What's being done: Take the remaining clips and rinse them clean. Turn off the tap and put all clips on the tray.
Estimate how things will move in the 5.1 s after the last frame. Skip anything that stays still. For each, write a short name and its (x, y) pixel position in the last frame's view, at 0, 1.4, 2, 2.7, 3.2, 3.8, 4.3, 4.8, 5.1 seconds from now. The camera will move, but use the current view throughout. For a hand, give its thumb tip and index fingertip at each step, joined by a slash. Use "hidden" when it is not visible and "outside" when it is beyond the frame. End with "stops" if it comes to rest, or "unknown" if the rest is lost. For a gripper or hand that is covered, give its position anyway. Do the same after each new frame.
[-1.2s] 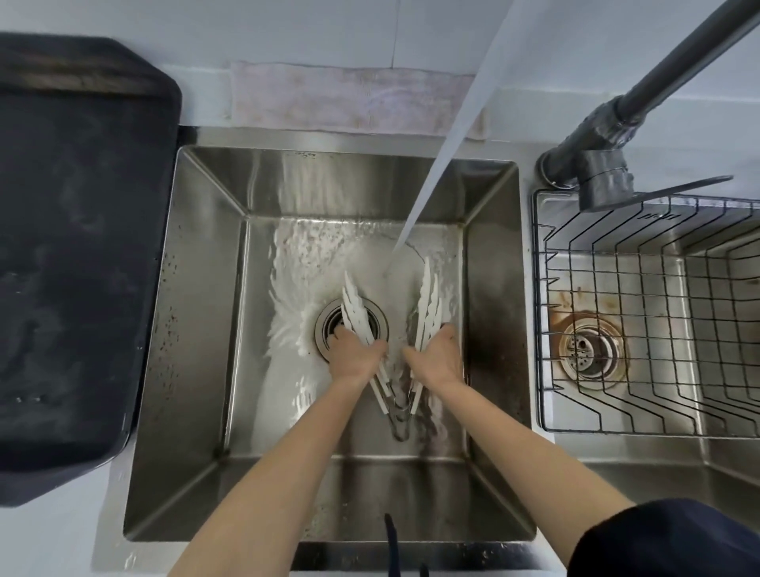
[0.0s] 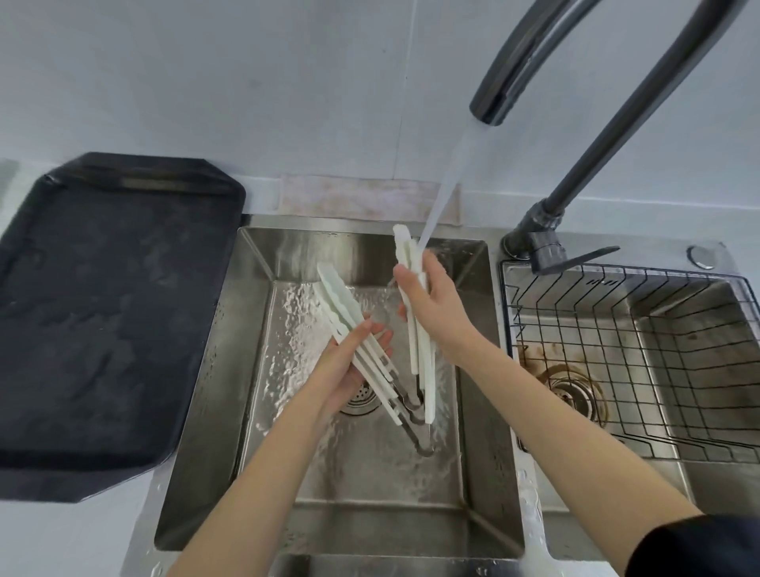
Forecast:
bunch of white tongs: (389, 337) (427, 330) (416, 326) (421, 324) (415, 334) (428, 385) (453, 342) (506, 200) (262, 163)
left hand: (373, 321)/(379, 316) (443, 227)/(429, 260) (401, 295)/(396, 291) (400, 288)/(397, 283) (394, 296)/(387, 289) (410, 371)/(398, 339) (412, 289)/(404, 264) (406, 68)/(392, 34) (176, 32)/(173, 12)
right hand: (396, 261)/(395, 253) (487, 277)/(457, 283) (473, 254)/(451, 269) (604, 238)/(590, 230) (488, 272)/(502, 270) (442, 365)/(447, 352) (478, 298)/(472, 285) (558, 113)/(540, 111) (354, 80)/(362, 100)

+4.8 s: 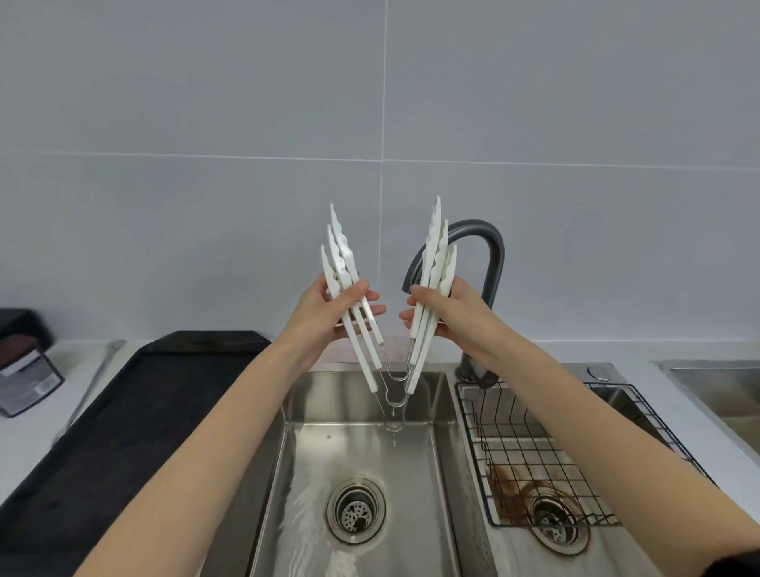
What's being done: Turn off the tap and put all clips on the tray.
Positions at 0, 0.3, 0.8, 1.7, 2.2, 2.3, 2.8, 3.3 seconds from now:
bunch of white tongs: (391, 303) (331, 299) (223, 313) (226, 385) (219, 388) (217, 387) stops
left hand: (367, 278)/(362, 271) (305, 273)/(304, 269) (209, 290)/(212, 287) (215, 370)/(215, 372) (209, 373)/(205, 366) (208, 375)/(202, 363) (207, 375)/(205, 362) (201, 385)/(202, 365)
right hand: (411, 286)/(410, 286) (352, 281)/(355, 286) (252, 300)/(256, 301) (245, 382)/(253, 379) (242, 364)/(265, 363) (247, 361)/(265, 359) (226, 381)/(242, 350) (220, 384)/(238, 359)

